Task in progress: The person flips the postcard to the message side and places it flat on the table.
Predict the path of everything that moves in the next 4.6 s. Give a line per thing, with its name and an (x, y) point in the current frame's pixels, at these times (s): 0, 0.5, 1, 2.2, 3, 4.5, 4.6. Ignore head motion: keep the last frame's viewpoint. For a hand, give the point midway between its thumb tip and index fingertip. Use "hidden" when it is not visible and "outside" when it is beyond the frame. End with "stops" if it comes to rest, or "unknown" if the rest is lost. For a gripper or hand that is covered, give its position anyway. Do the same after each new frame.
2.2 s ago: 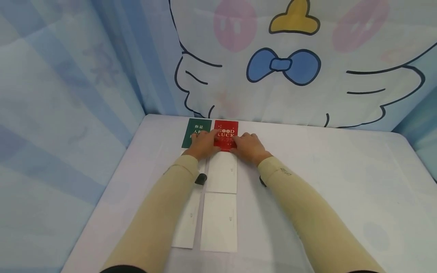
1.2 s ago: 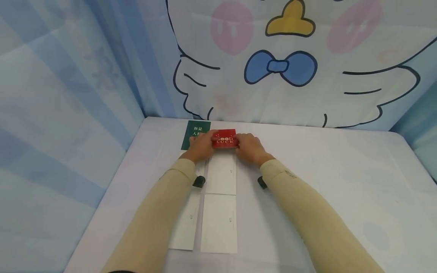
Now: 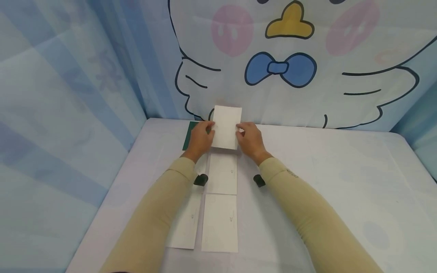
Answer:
red GOOD LUCK postcard: (226, 127) (226, 131) (226, 134) (224, 137) stops
left hand: (216, 127) (219, 137) (219, 140) (218, 142) (219, 140) (195, 142) (195, 142)
right hand: (238, 129) (236, 137) (236, 141) unknown

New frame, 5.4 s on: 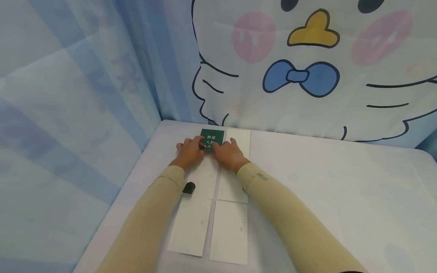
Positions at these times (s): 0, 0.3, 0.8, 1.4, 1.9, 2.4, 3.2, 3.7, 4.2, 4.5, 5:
left hand: (204, 144) (202, 145) (198, 146) (197, 144) (194, 132) (198, 132) (204, 140) (205, 146) (207, 147) (207, 148) (209, 151)
right hand: (217, 148) (218, 146) (217, 148) (220, 142) (223, 133) (222, 135) (218, 144) (219, 148) (220, 150) stops

